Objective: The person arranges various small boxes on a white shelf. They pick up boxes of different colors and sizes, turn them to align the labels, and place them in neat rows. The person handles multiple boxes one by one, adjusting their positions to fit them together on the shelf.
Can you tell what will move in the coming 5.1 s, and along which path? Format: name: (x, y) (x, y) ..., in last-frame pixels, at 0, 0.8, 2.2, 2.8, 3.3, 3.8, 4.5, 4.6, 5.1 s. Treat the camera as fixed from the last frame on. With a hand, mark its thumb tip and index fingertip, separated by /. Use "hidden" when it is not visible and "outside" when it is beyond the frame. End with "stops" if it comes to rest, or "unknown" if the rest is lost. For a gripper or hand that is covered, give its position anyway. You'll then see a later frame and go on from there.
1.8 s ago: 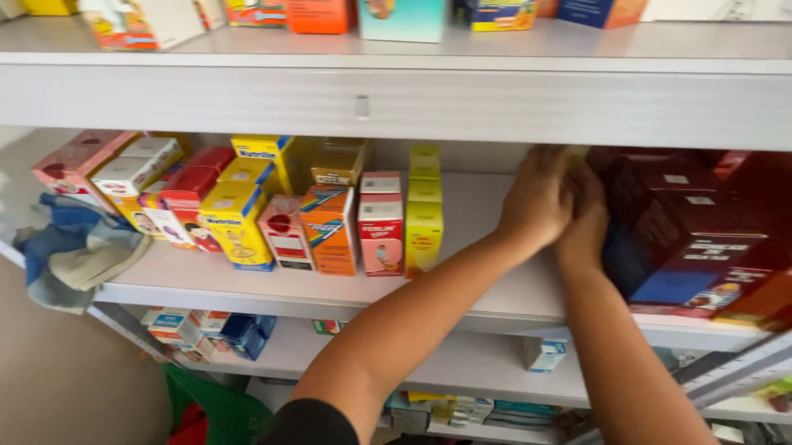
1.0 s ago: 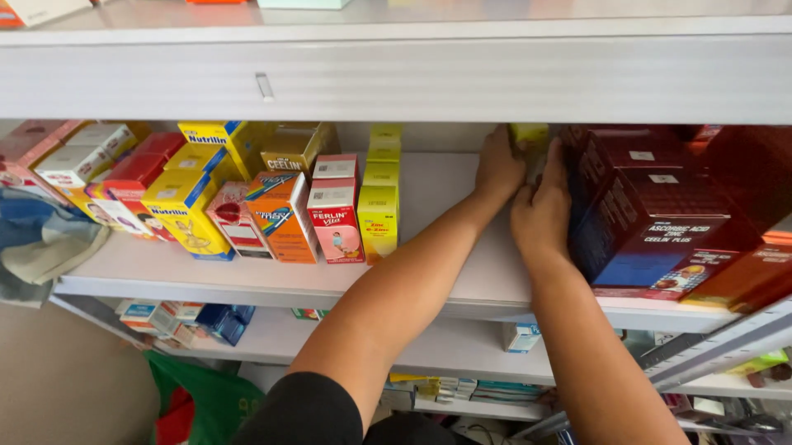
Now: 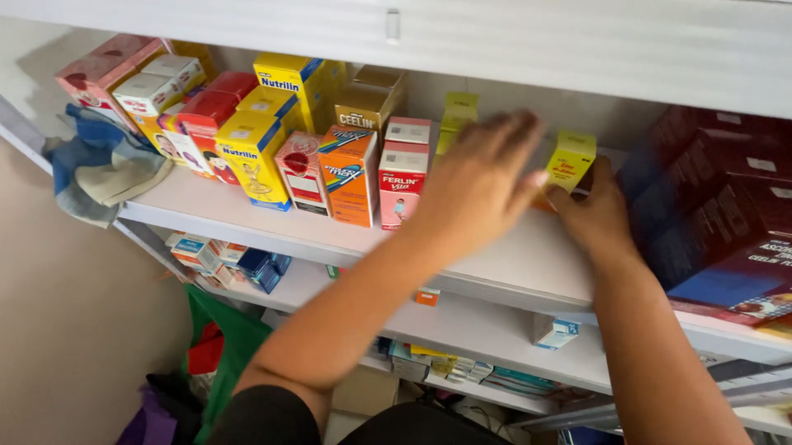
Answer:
small yellow medicine box: (566, 168) (524, 140) hidden hidden hidden (479, 105) stops
left hand: (543, 176)/(535, 120) (501, 149)/(484, 126) (510, 121)/(498, 103) (521, 105)/(501, 102) (520, 110)/(501, 76) (536, 278)/(559, 224) (543, 310)/(531, 308) (551, 309)/(534, 309) (714, 355)/(692, 247)
right hand: (552, 191)/(576, 164) (515, 169)/(535, 145) (479, 112)/(479, 76) (484, 109)/(473, 110) (515, 123)/(515, 104) (583, 260)/(609, 211) (603, 327)/(605, 313) (635, 323)/(642, 313) (749, 311)/outside

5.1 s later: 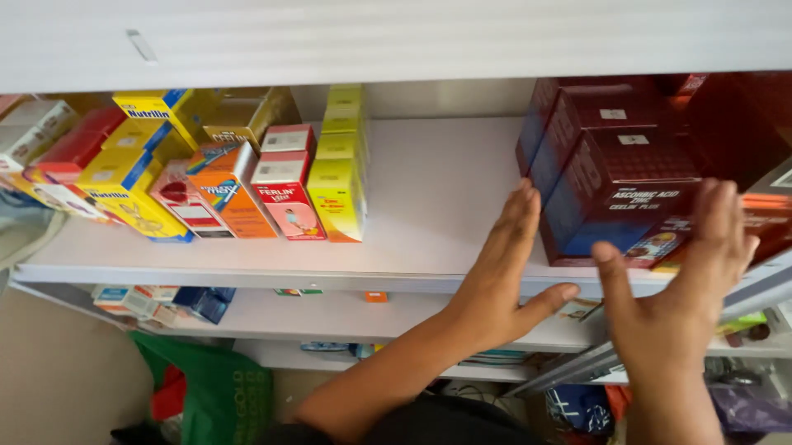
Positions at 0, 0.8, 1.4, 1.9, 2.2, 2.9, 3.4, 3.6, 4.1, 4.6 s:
maroon and blue Ceelin Plus box: (615, 198) (615, 196) (618, 207) (573, 207) (489, 200) (408, 200) stops
left hand: (572, 291)/(533, 195) (617, 309)/(552, 202) (597, 300)/(554, 211) (569, 311)/(503, 217) (499, 302)/(426, 217) (402, 284)/(349, 227) (368, 267)/(354, 245) (367, 267)/(353, 248) (366, 267)/(352, 249) (472, 291)/(456, 265)
right hand: (596, 245)/(728, 197) (605, 253)/(682, 205) (577, 278)/(661, 242) (538, 281)/(597, 242) (475, 281)/(518, 233) (414, 271)/(432, 197) (405, 260)/(429, 206) (398, 260)/(423, 207) (401, 261)/(428, 209) (529, 218)/(581, 186)

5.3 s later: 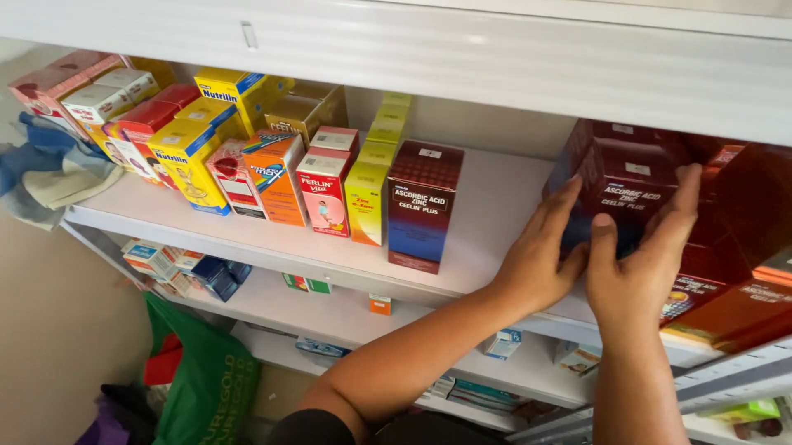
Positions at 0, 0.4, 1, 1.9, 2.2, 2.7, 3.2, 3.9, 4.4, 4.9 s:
maroon and blue Ceelin Plus box: (422, 206) (422, 206) (422, 206) (423, 249) (418, 227) (424, 224) (435, 218) (436, 219) (439, 221) (416, 198)
maroon and blue Ceelin Plus box: (619, 204) (606, 206) (554, 215) (501, 193) (485, 168) (444, 136) (441, 137) stops
left hand: (582, 250)/(572, 179) (578, 242)/(566, 182) (555, 240)/(518, 184) (464, 182)/(457, 164) (457, 161)/(456, 123) (456, 163)/(441, 123) (440, 179)/(407, 115) (459, 206)/(414, 134) (460, 202)/(406, 143) (570, 248)/(566, 148)
right hand: (602, 223)/(691, 176) (602, 231)/(680, 186) (557, 241)/(618, 192) (489, 234)/(535, 190) (473, 211)/(515, 159) (464, 190)/(443, 174) (482, 204)/(461, 177) (427, 236)/(457, 196) (428, 237)/(458, 199) (538, 203)/(601, 156)

